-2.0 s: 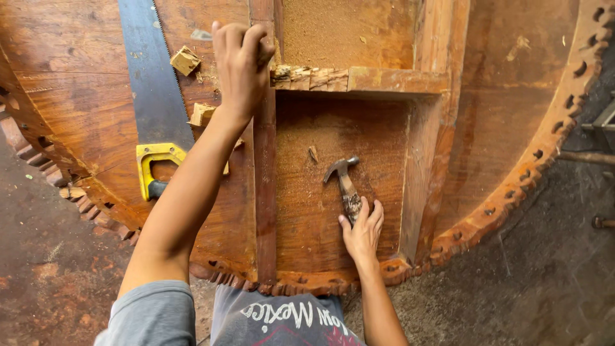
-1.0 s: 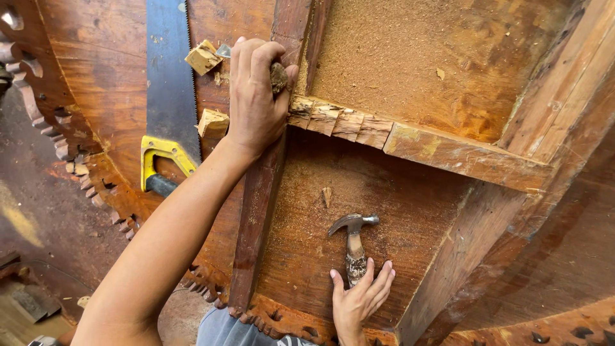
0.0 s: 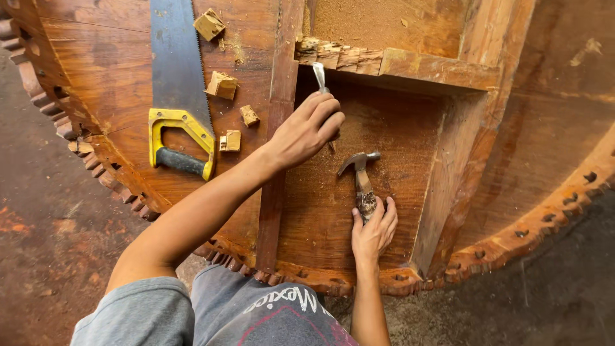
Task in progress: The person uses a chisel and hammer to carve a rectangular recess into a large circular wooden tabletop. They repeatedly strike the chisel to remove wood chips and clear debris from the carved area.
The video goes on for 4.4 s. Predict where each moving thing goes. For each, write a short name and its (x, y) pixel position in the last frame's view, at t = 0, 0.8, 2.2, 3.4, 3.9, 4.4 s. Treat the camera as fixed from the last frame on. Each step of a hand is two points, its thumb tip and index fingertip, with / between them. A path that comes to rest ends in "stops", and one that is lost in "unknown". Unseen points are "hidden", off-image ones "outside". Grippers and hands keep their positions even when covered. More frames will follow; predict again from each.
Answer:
claw hammer with wrapped wooden handle: (364, 187) (350, 215) (348, 193) (344, 229) (336, 188) (374, 204)
wood chisel with steel blade: (325, 99) (304, 84) (298, 77) (306, 88) (304, 85) (319, 64)
left hand: (336, 130)/(341, 114) (301, 104)/(313, 87) (318, 105)/(313, 87) (299, 103)/(318, 88) (316, 113)/(314, 88) (332, 69)/(333, 60)
right hand: (355, 210)/(379, 197) (327, 241)/(335, 221) (323, 218)/(333, 203) (322, 262)/(334, 235) (318, 211)/(323, 198) (354, 224)/(346, 219)

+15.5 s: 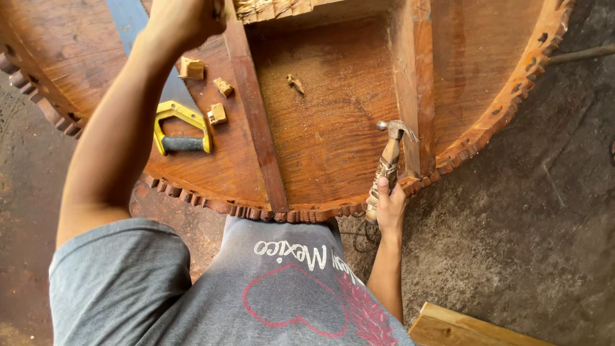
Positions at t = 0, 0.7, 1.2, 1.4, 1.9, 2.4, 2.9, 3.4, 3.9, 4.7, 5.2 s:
claw hammer with wrapped wooden handle: (387, 165) (336, 153) (340, 145) (345, 132) (339, 127) (340, 128) (342, 127) (340, 126) (341, 126) (343, 128) (345, 138)
wood chisel with steel blade: (215, 10) (172, 94) (162, 140) (178, 144) (223, 141) (237, 130) (216, 143) (231, 106) (227, 83) (265, 62) (275, 58)
left hand: (213, 22)/(210, 10) (189, 99)/(175, 85) (178, 139)/(153, 120) (196, 146)/(175, 124) (248, 127)/(232, 113) (257, 127)/(238, 117) (239, 135)/(234, 126) (246, 125)/(249, 119) (235, 117)/(244, 101) (278, 75)/(282, 73) (280, 72)/(298, 63)
right hand: (382, 178)/(377, 185) (332, 167)/(334, 175) (332, 155)/(341, 163) (335, 147)/(351, 147) (333, 148)/(352, 134) (333, 147)/(352, 135) (331, 143)/(353, 135) (326, 138)/(352, 132) (328, 139)/(352, 131) (333, 140)/(353, 138) (337, 144)/(337, 149)

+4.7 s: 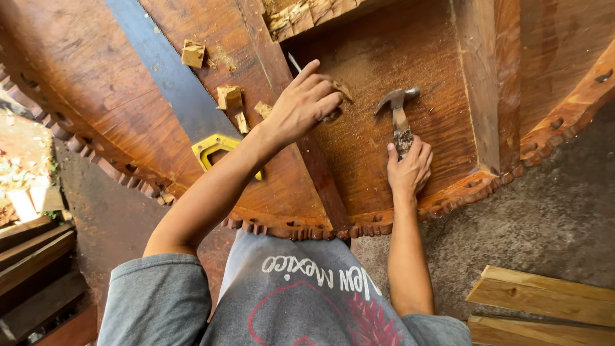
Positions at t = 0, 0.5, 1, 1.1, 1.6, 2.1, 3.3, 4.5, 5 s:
claw hammer with wrapped wooden handle: (402, 130) (408, 145) (362, 175) (362, 188) (364, 208) (317, 144) (367, 197) (397, 185) (396, 179)
wood chisel with steel blade: (312, 88) (324, 84) (310, 67) (308, 65) (305, 64) (305, 65) hidden hidden hidden
left hand: (329, 100)/(333, 97) (332, 98)/(353, 85) (310, 78)/(333, 64) (309, 77)/(332, 63) (309, 79)/(326, 64) (308, 78)/(324, 62) (332, 27)/(328, 34) unknown
right hand: (391, 146)/(415, 139) (400, 155)/(399, 157) (341, 194)/(346, 175) (334, 204)/(344, 183) (329, 201)/(330, 180) (294, 165)/(286, 170) (349, 213)/(345, 202) (384, 197)/(377, 195) (385, 192)/(378, 190)

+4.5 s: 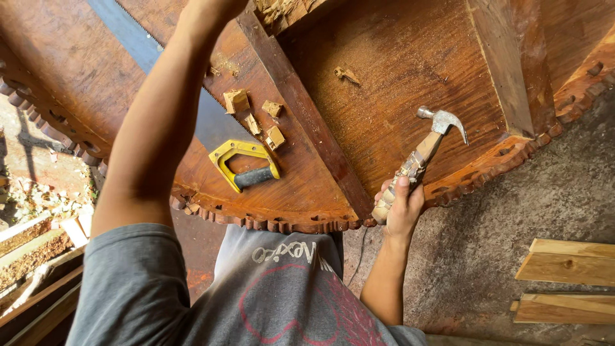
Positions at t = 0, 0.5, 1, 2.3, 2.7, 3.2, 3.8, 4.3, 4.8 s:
claw hammer with wrapped wooden handle: (418, 161) (416, 155) (421, 155) (427, 147) (448, 116) (456, 82) (415, 53) (395, 66) (476, 62)
wood chisel with steel blade: hidden hidden hidden (336, 131) (336, 33) (332, 13) (332, 3) (330, 12) (327, 10)
right hand: (405, 175)/(398, 175) (406, 170)/(398, 170) (411, 170)/(404, 169) (416, 169)/(419, 156) (433, 141)/(436, 130) (442, 111)/(440, 98) (420, 86)/(402, 96) (420, 89)/(410, 86) (428, 84)/(411, 97)

